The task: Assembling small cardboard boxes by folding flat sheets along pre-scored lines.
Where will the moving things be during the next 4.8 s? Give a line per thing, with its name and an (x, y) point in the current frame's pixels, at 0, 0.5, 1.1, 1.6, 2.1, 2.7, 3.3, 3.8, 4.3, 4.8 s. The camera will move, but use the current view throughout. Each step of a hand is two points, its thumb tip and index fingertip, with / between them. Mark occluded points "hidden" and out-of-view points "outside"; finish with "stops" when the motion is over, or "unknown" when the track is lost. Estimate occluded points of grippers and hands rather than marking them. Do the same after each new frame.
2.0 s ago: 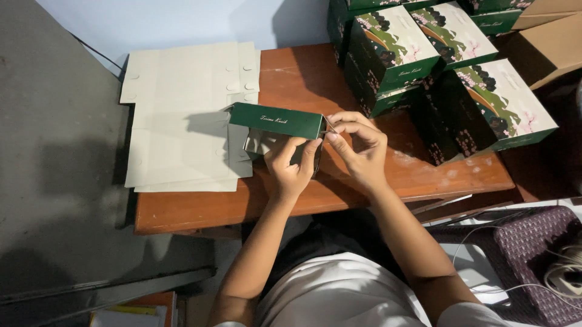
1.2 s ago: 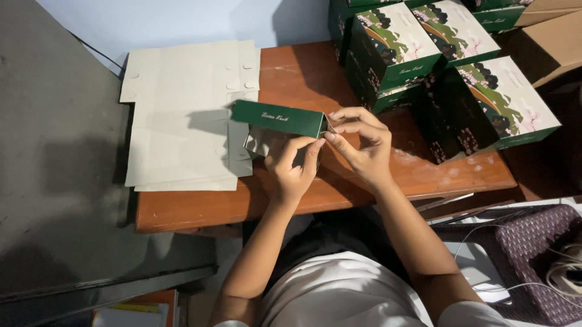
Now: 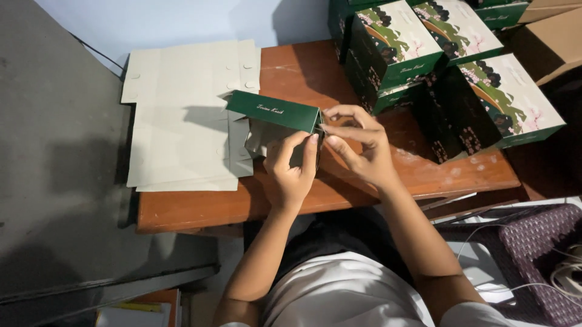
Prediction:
green printed cardboard box: (277, 128) (279, 129) (284, 130) (298, 111) (310, 108) stops
left hand: (312, 135)/(311, 133) (314, 137)/(316, 134) (272, 129)/(249, 123) (266, 106)/(259, 77) (284, 116)/(266, 95) (270, 109)/(267, 110) (270, 110)/(266, 111) (271, 109)/(267, 111) (270, 107)/(268, 111) (271, 104)/(267, 109)
right hand: (324, 137)/(319, 129) (316, 138)/(323, 131) (315, 133)/(324, 102) (322, 92)/(343, 75) (277, 121)/(278, 118) (277, 118)/(286, 118) (282, 117)/(286, 117) stops

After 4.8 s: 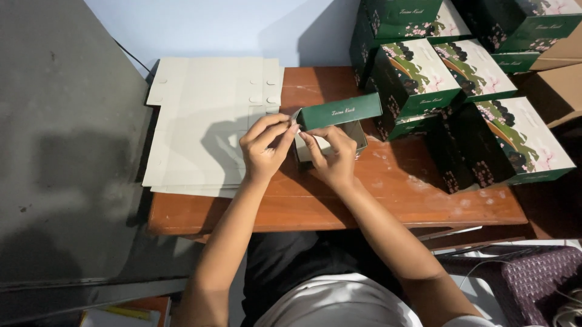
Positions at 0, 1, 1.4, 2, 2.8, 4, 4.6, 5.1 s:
green printed cardboard box: (335, 127) (336, 124) (336, 128) (321, 128) (320, 136) (321, 135) (323, 148) (325, 151)
left hand: (297, 123)/(293, 126) (298, 125)/(299, 123) (301, 127)/(295, 118) (277, 113)/(276, 106) (290, 121)/(279, 132) (280, 118)/(280, 109) (275, 135)/(296, 122) (273, 158)/(297, 134)
right hand: (303, 133)/(307, 134) (306, 130)/(312, 127) (311, 132)/(304, 130) (324, 133)/(330, 125) (363, 109)/(350, 93) (354, 122)/(353, 110) (364, 135)/(350, 117) (363, 155)/(351, 129)

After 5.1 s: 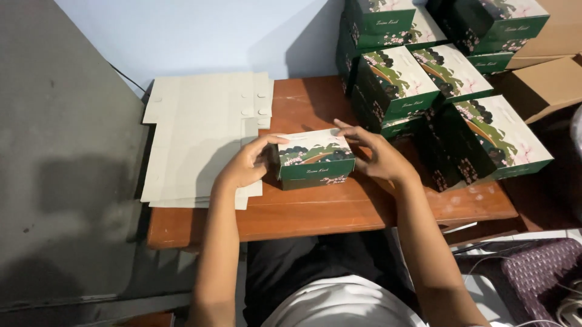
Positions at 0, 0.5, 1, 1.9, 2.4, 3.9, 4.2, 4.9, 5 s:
green printed cardboard box: (315, 158) (315, 159) (313, 157) (319, 157) (452, 7) (442, 17) stops
left hand: (264, 167)/(287, 143) (285, 191)/(289, 143) (289, 193)/(291, 150) (292, 184)/(279, 125) (292, 168)/(293, 146) unknown
right hand: (351, 159)/(337, 135) (338, 184)/(333, 138) (336, 184)/(335, 148) (348, 195)/(343, 154) (437, 27)/outside unknown

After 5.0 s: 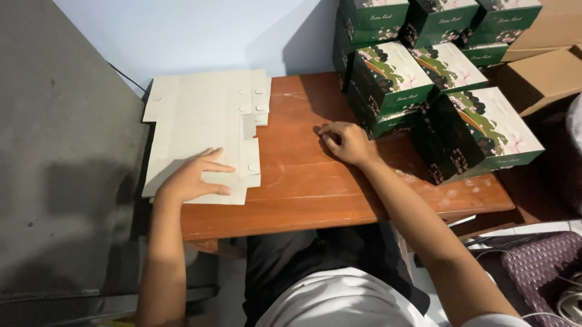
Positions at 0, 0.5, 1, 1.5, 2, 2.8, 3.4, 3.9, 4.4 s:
flat die-cut cardboard sheet: (202, 133) (205, 132) (205, 128) (191, 143) (221, 88) (316, 177) (310, 182) (311, 181) (314, 181)
left hand: (233, 195)/(234, 171) (223, 199)/(225, 170) (221, 182)/(223, 180) (168, 142)/(160, 144) (290, 159)/(293, 156) (222, 133)/(205, 122) (275, 141)/(257, 112) (275, 140)/(286, 128) (286, 145)/(288, 131)
right hand: (325, 135)/(322, 132) (324, 137)/(322, 133) (325, 141)/(321, 134) (325, 140)/(322, 134) (347, 115)/(325, 122) (340, 137)/(352, 116) (330, 146)/(339, 123) (323, 126)/(331, 84) (324, 125)/(332, 88)

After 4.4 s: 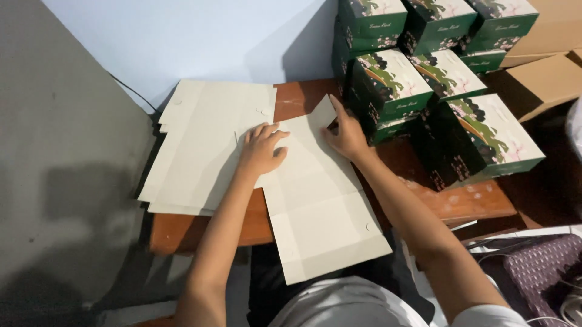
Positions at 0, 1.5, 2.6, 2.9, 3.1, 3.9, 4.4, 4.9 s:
left hand: (285, 151)/(288, 137) (315, 137)/(313, 119) (310, 138)/(308, 115) (308, 138)/(306, 126) (310, 138)/(306, 127) (315, 133)/(312, 126) (282, 144)/(240, 128) (297, 141)/(286, 124)
right hand: (323, 132)/(331, 95) (325, 134)/(314, 118) (325, 144)/(321, 137) (317, 134)/(309, 117) (323, 146)/(317, 132) (325, 149)/(321, 133) (334, 123)/(351, 102) (331, 128)/(331, 117)

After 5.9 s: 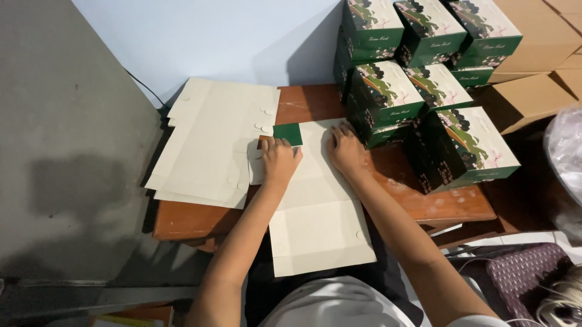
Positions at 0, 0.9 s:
left hand: (299, 150)/(284, 144) (306, 158)/(306, 137)
right hand: (329, 137)/(330, 131) (340, 174)/(356, 149)

